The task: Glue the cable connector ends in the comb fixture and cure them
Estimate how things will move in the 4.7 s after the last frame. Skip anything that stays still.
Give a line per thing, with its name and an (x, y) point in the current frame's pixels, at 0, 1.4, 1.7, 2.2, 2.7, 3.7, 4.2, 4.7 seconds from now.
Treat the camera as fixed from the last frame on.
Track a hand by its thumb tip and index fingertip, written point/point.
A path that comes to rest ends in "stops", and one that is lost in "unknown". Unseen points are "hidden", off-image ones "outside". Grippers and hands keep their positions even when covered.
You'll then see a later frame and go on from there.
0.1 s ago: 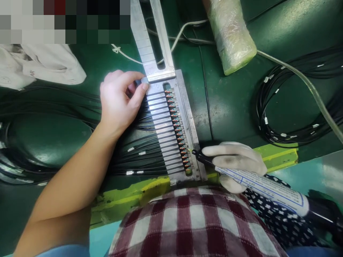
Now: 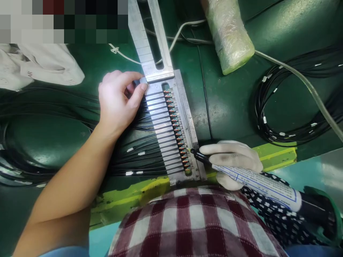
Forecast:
glue syringe with white label: (263, 186) (265, 185) (263, 183) (263, 181) (272, 195) (265, 194) (264, 192) (263, 190)
right hand: (215, 166)/(211, 165) (217, 166)/(211, 165) (215, 164)/(211, 164) (216, 163)/(210, 163) (222, 171)/(217, 172) (217, 172)/(213, 172) (217, 170)/(213, 170) (215, 172)/(212, 168)

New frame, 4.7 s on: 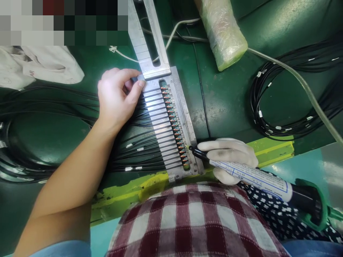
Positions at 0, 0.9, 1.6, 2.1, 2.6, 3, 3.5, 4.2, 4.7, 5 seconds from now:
glue syringe with white label: (257, 178) (258, 189) (261, 191) (260, 187) (260, 187) (266, 199) (260, 198) (263, 199) (261, 197) (261, 196)
right hand: (212, 164)/(208, 160) (213, 170)/(209, 168) (214, 174)/(210, 170) (215, 168)/(209, 168) (213, 168)/(209, 167) (219, 178)/(214, 176) (215, 177)/(211, 174) (216, 178)/(212, 176) (214, 175)/(211, 173) (214, 174)/(211, 172)

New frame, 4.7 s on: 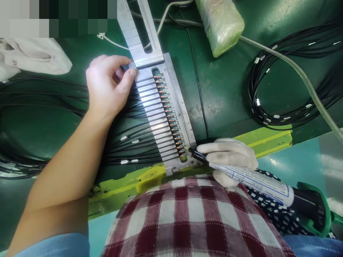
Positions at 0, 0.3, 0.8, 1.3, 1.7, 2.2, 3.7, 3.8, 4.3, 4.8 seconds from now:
glue syringe with white label: (258, 183) (258, 181) (261, 190) (260, 188) (261, 189) (262, 190) (264, 198) stops
left hand: (135, 74)/(133, 67) (137, 73)/(133, 67) (135, 74)/(132, 67) (137, 73)/(133, 66) (135, 73)/(133, 67) (134, 75)/(135, 67) (135, 74)/(133, 66) (136, 74)/(133, 67) (133, 74)/(134, 65) (147, 73)/(131, 65)
right hand: (211, 164)/(208, 162) (211, 163)/(208, 161) (216, 170)/(210, 169) (213, 168)/(209, 167) (213, 170)/(209, 167) (214, 172)/(210, 168) (219, 179)/(212, 176) (216, 177)/(211, 174) stops

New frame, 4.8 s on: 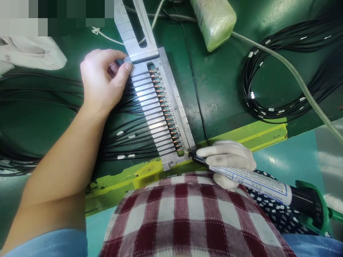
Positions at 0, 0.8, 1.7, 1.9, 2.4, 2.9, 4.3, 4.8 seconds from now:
glue syringe with white label: (257, 183) hidden outside outside (284, 74) (251, 55) outside outside
plastic-wrapped cardboard tube: (212, 17) (212, 17) outside (169, 44) (119, 97) (148, 97) outside outside
metal comb fixture with hinged lid: (161, 109) (161, 109) (161, 109) (161, 109) (161, 109) (161, 109) hidden (170, 118)
left hand: (142, 67)/(126, 60) (138, 66)/(126, 60) (219, 33)/(244, 6) unknown

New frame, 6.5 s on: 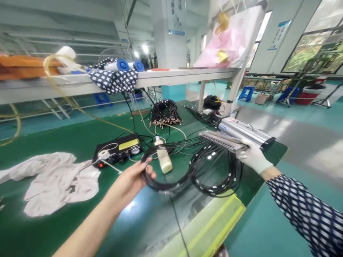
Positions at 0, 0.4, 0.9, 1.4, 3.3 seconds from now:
metal comb fixture with hinged lid: (221, 140) (206, 130) (200, 130) (200, 130) hidden
looped bundle of black cables: (171, 166) (175, 141) (171, 139) stops
silver UV curing lamp: (247, 132) (247, 132) (247, 132) (241, 134) (203, 125)
left hand: (144, 165)/(149, 163) (148, 173)/(145, 173) (148, 177)/(145, 176) stops
right hand: (238, 138)/(233, 141) (213, 131)/(213, 132) (207, 136)/(209, 135) (239, 124)/(241, 121) (239, 138)/(242, 136)

